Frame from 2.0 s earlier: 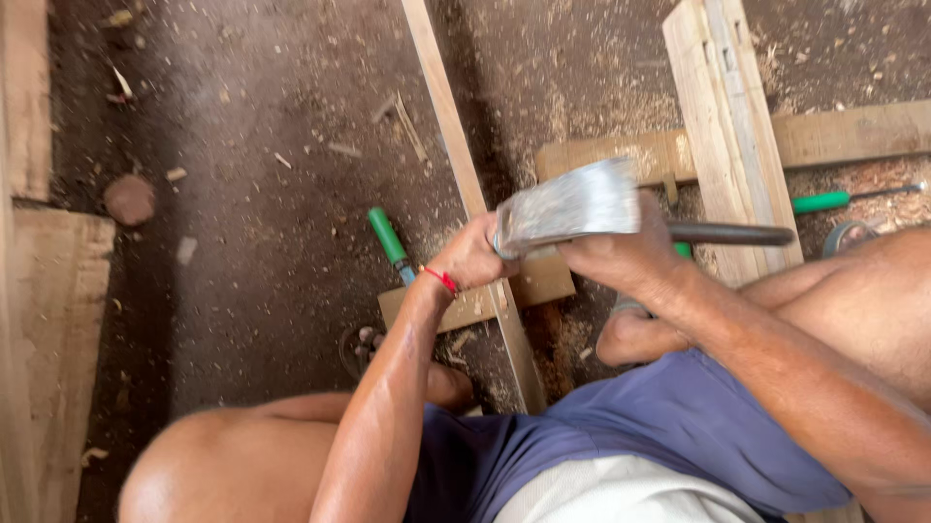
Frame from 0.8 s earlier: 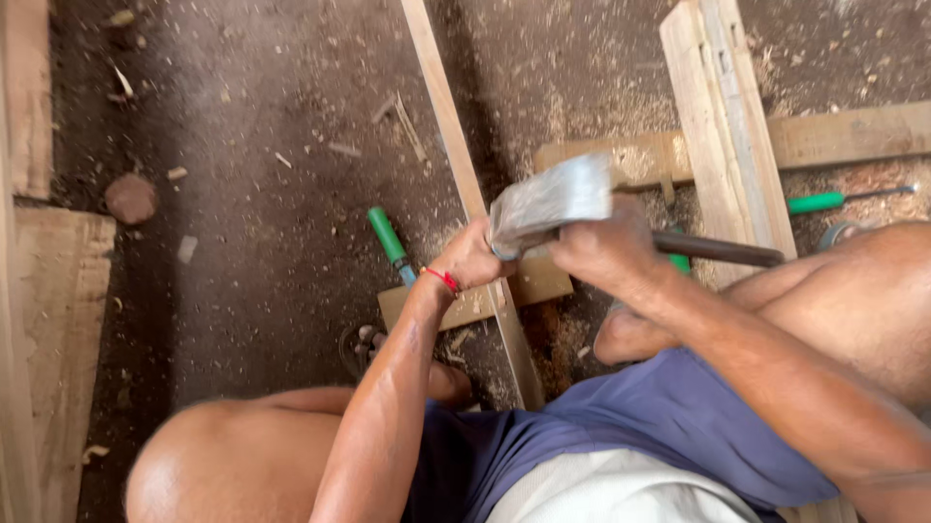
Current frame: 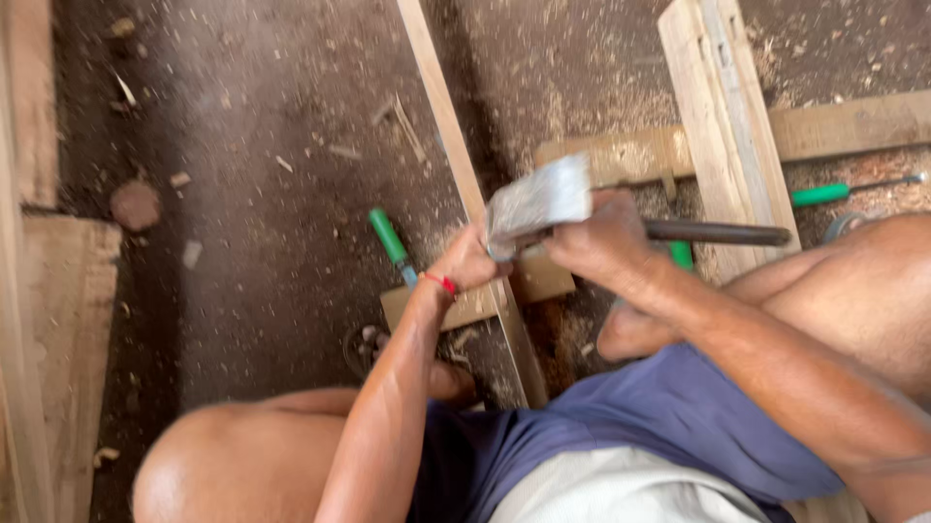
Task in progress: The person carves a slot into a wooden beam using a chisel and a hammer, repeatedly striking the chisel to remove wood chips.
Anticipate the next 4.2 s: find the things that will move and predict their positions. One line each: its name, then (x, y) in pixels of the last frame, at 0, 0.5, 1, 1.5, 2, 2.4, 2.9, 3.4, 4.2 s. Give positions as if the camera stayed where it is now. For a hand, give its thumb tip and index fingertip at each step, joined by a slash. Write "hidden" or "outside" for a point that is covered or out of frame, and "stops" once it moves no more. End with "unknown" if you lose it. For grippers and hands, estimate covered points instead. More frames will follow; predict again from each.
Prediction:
adze-style steel hammer with dark handle: (545, 206) (568, 217) (665, 244) (668, 228) (672, 213) (668, 217) (658, 225) (567, 201) (567, 225)
green-handled chisel with metal cap: (492, 244) (491, 249) (500, 237) (532, 220) (527, 221) (528, 227) (511, 210) (498, 221) hidden
left hand: (510, 268)/(520, 217) (508, 272)/(515, 248) (505, 264)/(519, 244) (536, 248)/(554, 212) (529, 251)/(549, 217) (528, 259)/(549, 226) (521, 244)/(534, 215) (517, 250)/(540, 218) (527, 235)/(535, 214)
right hand: (546, 223)/(549, 217) (537, 231)/(534, 221) (561, 256)/(587, 257) (575, 244)/(595, 243) (574, 231)/(598, 236) (570, 238)/(591, 240) (554, 252)/(570, 253) (567, 225)/(571, 211) (555, 230)/(546, 229)

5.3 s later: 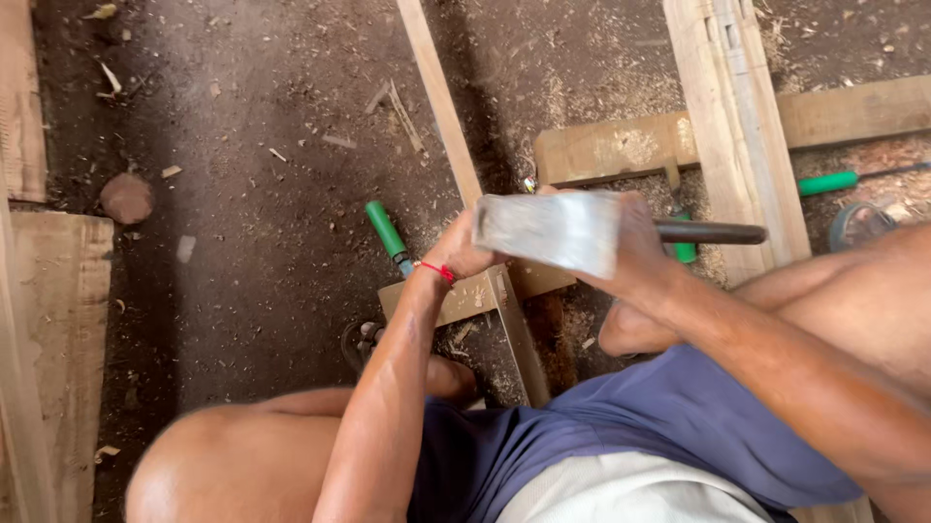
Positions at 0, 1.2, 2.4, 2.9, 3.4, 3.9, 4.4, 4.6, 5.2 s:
adze-style steel hammer with dark handle: (556, 232) (681, 168) (561, 264) (526, 269) (623, 267) (628, 266) (636, 254) stops
green-handled chisel with metal cap: hidden (509, 219) hidden (492, 278) (496, 251) stops
left hand: (522, 257)/(519, 215) (521, 246)/(530, 216) (526, 291)/(531, 257) (516, 284)/(518, 258) (518, 273)/(515, 254) stops
right hand: (540, 243)/(537, 219) (576, 204)/(588, 217) (550, 278)/(544, 260) (535, 277)/(536, 270) (540, 266)/(555, 263) (545, 276)/(567, 276) (553, 270)/(551, 253) (550, 277)/(553, 271) (545, 270)/(553, 273)

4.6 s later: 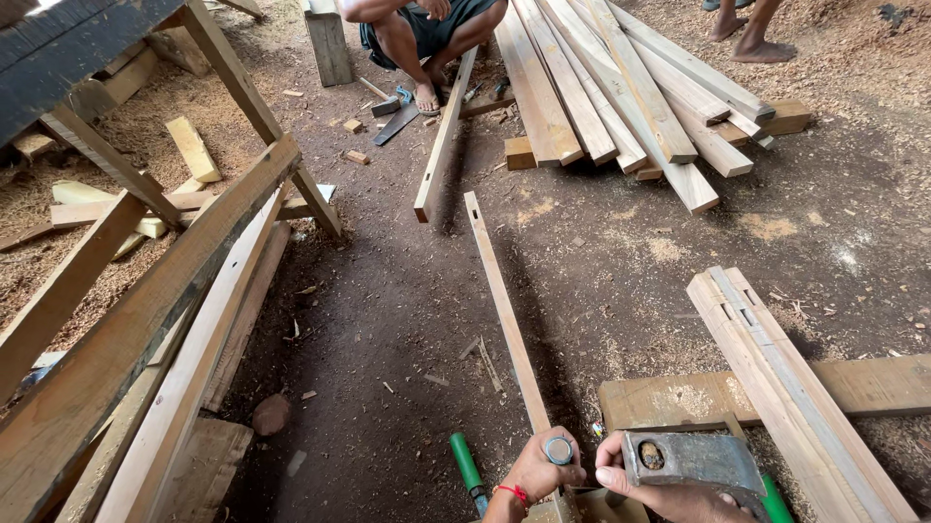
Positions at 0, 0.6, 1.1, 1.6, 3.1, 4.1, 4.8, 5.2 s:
right hand: (602, 475)/(607, 471) (598, 469)/(608, 474) (599, 468)/(608, 473) (600, 470)/(610, 476) (597, 469)/(611, 466) (598, 466)/(605, 465) (595, 465)/(602, 453) (599, 470)/(608, 460)

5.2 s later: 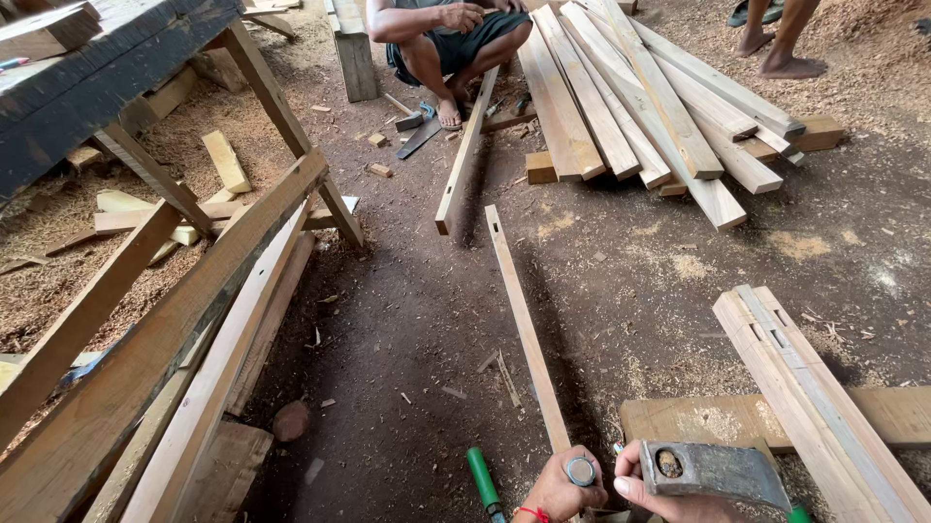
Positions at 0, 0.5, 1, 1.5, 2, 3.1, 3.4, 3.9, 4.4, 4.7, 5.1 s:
right hand: (618, 485)/(627, 475) (618, 487)/(627, 486) (621, 490)/(627, 484) (621, 491)/(628, 486) (623, 495)/(619, 486) (617, 487)/(619, 482) (617, 501)/(614, 490) (632, 492)/(619, 481) (630, 492)/(624, 488) (626, 487)/(622, 481) (613, 487)/(615, 483)

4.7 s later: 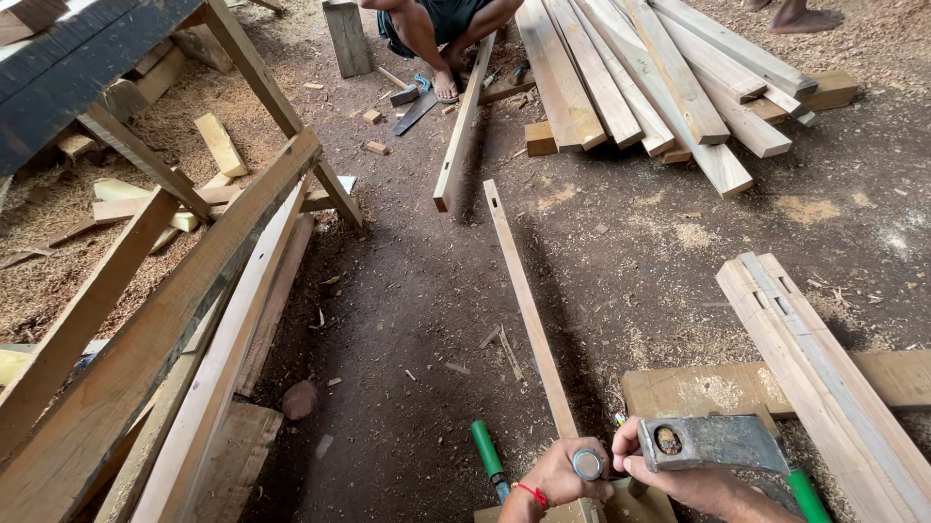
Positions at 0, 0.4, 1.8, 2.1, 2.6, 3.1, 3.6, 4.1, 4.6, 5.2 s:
adze-style steel hammer with dark handle: (701, 442) (691, 442) (691, 437) (691, 439) (691, 438) (692, 435) (691, 430) (698, 421) (694, 371) (691, 380)
green-handled chisel with metal cap: (588, 465) (576, 452) (578, 447) (573, 438) (584, 462) (580, 451) (575, 446) (521, 385) (520, 405) (535, 451)
left hand: (609, 490)/(602, 469) (599, 475)/(592, 458) (605, 466)/(593, 449) (603, 450)/(586, 438) (614, 481)/(598, 463) (608, 471)/(595, 455) (610, 458)/(593, 447) (537, 402)/(528, 365) (539, 421)/(525, 388) (561, 464)/(547, 447)
right hand: (624, 463)/(620, 458) (612, 464)/(614, 459) (610, 458)/(617, 460) (609, 460)/(615, 459) (612, 460)/(616, 459) (612, 456)/(616, 455) (609, 454)/(618, 450) (615, 434)/(626, 437) (608, 390)/(632, 401) (610, 402)/(629, 408)

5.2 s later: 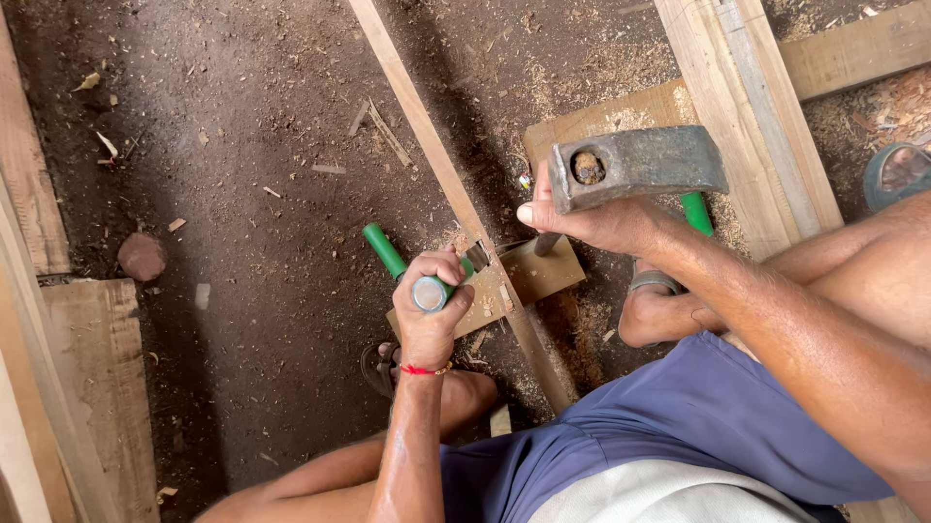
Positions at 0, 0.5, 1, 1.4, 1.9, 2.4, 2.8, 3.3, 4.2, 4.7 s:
green-handled chisel with metal cap: (441, 285) (442, 280) (449, 280) (452, 281) (451, 281) (450, 282) (453, 279) (449, 279) (451, 280) (451, 261)
left hand: (473, 289)/(454, 279) (470, 290)/(460, 280) (476, 290)/(465, 277) (479, 292)/(468, 279) (479, 292)/(469, 278) (475, 293)/(466, 279) (481, 292)/(470, 278) (478, 291)/(463, 275) (477, 292)/(467, 277) (480, 274)/(470, 258)

